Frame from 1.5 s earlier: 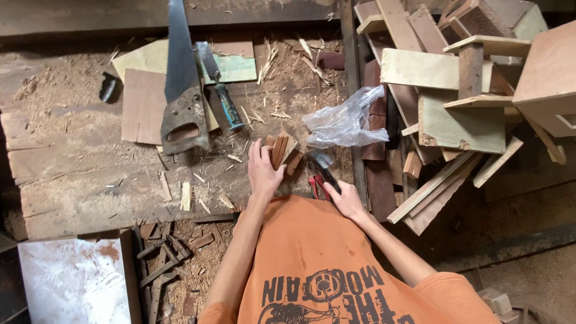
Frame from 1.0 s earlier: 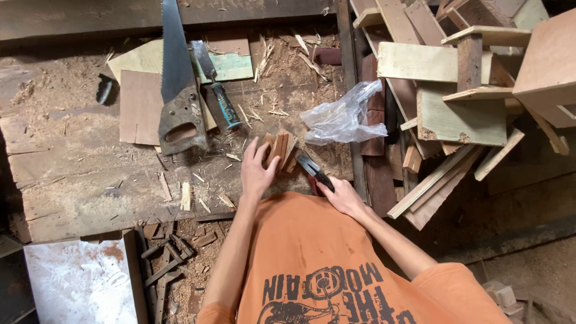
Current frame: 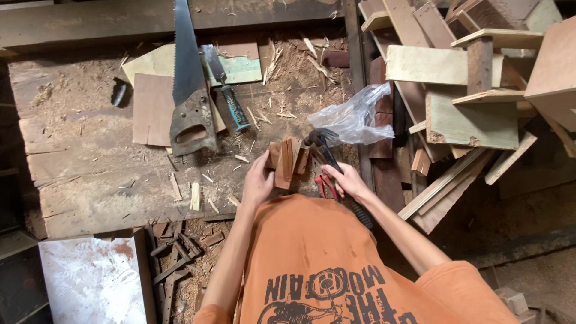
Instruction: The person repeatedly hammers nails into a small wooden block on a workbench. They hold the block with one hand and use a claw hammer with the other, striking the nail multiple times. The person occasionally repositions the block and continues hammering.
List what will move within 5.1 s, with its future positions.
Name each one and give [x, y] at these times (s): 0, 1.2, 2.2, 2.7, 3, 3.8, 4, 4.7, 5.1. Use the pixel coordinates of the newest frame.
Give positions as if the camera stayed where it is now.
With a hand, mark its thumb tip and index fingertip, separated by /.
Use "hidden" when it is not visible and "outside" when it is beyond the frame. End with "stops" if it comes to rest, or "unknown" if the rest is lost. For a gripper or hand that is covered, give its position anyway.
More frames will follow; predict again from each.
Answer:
black claw hammer: [334, 166] [329, 153] [325, 186] [328, 185] [332, 183] [330, 174] [327, 172] stops
small layered wooden block: [286, 162] [292, 152] [289, 150] [289, 149] [286, 151] [282, 146] [277, 145] [282, 146] [282, 148]
left hand: [271, 174]/[266, 151] [286, 179]/[263, 146] [288, 180]/[276, 147] [282, 173]/[281, 144] [260, 174]/[275, 141] [294, 164]/[268, 130] [291, 167]/[269, 131] [286, 172]/[283, 147] [285, 173]/[283, 147]
right hand: [328, 167]/[324, 174] [321, 153]/[319, 156] [321, 194]/[322, 190] [322, 192]/[324, 189] [328, 188]/[333, 190] [327, 181]/[328, 180] [324, 180]/[326, 184] [321, 175]/[321, 180] [324, 174]/[322, 176]

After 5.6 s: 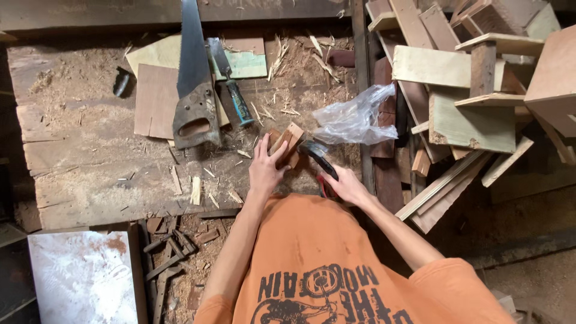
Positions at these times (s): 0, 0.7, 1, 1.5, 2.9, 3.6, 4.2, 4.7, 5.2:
black claw hammer: [327, 167] [322, 170] [321, 169] [323, 173] [317, 187] [318, 181] stops
left hand: [288, 169]/[286, 143] [287, 168]/[285, 142] [287, 168]/[285, 142] [289, 168]/[286, 142] [282, 160]/[282, 141] [284, 152]/[279, 129] stops
right hand: [324, 174]/[325, 174] [322, 178]/[328, 173] [319, 177]/[326, 179] [319, 177]/[324, 176] [318, 194]/[324, 180] [321, 190]/[323, 174] [323, 189]/[327, 175] [322, 188]/[324, 175] [321, 184]/[324, 175]

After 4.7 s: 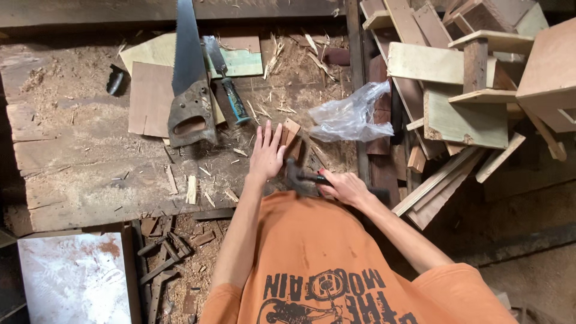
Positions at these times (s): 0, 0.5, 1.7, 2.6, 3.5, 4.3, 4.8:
black claw hammer: [317, 178] [318, 177] [322, 168] [325, 170] [323, 169] [325, 168] [320, 170]
left hand: [284, 146]/[279, 125] [285, 147]/[280, 125] [286, 158]/[280, 135] stops
right hand: [322, 187]/[323, 174] [321, 183]/[324, 174] [319, 173]/[320, 176] [320, 174]/[318, 175] [320, 176]/[319, 176] [322, 173]/[322, 173] [318, 176]/[319, 179]

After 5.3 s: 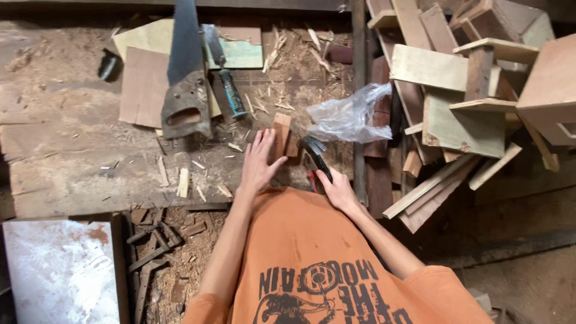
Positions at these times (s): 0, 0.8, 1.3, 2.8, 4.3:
small layered wooden block: [280, 136] [285, 150] [286, 154] [283, 149] [283, 148]
left hand: [288, 159]/[273, 129] [277, 171]/[272, 135] [275, 161]/[288, 139] [297, 178]/[278, 136] [292, 176]/[281, 138]
right hand: [320, 171]/[315, 172] [325, 163]/[326, 172] [328, 166]/[326, 172] [323, 176]/[323, 175] [315, 182]/[317, 174]

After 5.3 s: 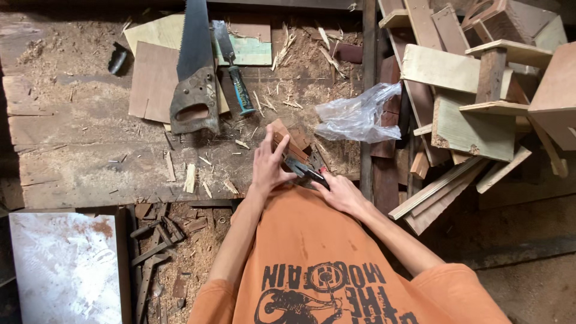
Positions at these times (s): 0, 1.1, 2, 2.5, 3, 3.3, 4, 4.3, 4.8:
black claw hammer: [314, 176] [315, 177] [330, 169] [310, 171] [313, 170] [312, 169] [313, 173] [325, 170] [334, 167]
left hand: [296, 176]/[286, 135] [297, 175]/[287, 136] [269, 162]/[290, 129] [274, 161]/[292, 131] [271, 159]/[293, 130] [272, 159]/[293, 131] [272, 161]/[295, 134] [263, 152]/[294, 126] [249, 155]/[246, 146]
right hand: [314, 184]/[321, 180] [318, 186]/[322, 181] [328, 177]/[328, 174] [314, 182]/[321, 181] [313, 179]/[317, 176] [313, 181]/[319, 179] [315, 184]/[319, 183] [322, 181]/[325, 181] [332, 175]/[330, 175]

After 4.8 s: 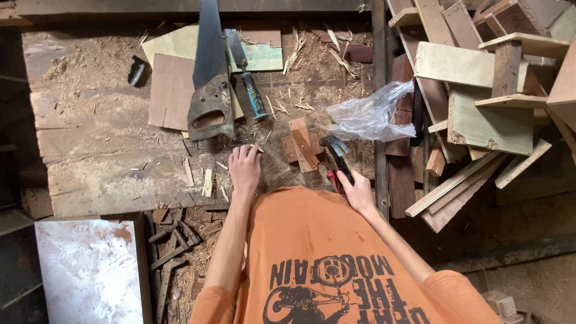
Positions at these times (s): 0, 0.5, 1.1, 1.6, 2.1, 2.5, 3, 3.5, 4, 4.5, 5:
black claw hammer: [342, 165] [347, 164] [346, 163] [342, 167] [343, 164] [325, 167] [337, 162] [339, 163] [340, 163] [332, 165] [329, 169]
left hand: [258, 156]/[255, 147] [258, 157]/[255, 155] [287, 162]/[272, 138] [298, 134]/[290, 123] [297, 144]/[289, 119] [307, 165]/[295, 126] [265, 157]/[258, 152] [257, 157]/[253, 158] [281, 151]/[281, 146] [278, 153]/[275, 149] [206, 152]/[200, 151]
right hand: [340, 173]/[338, 173] [345, 171]/[345, 173] [343, 171]/[345, 175] [338, 174]/[340, 175] [341, 171]/[338, 171] [324, 175]/[328, 172] [334, 170]/[336, 172] [335, 171]/[337, 179] [336, 170]/[333, 174] [329, 174]/[334, 180] [323, 179]/[328, 184]

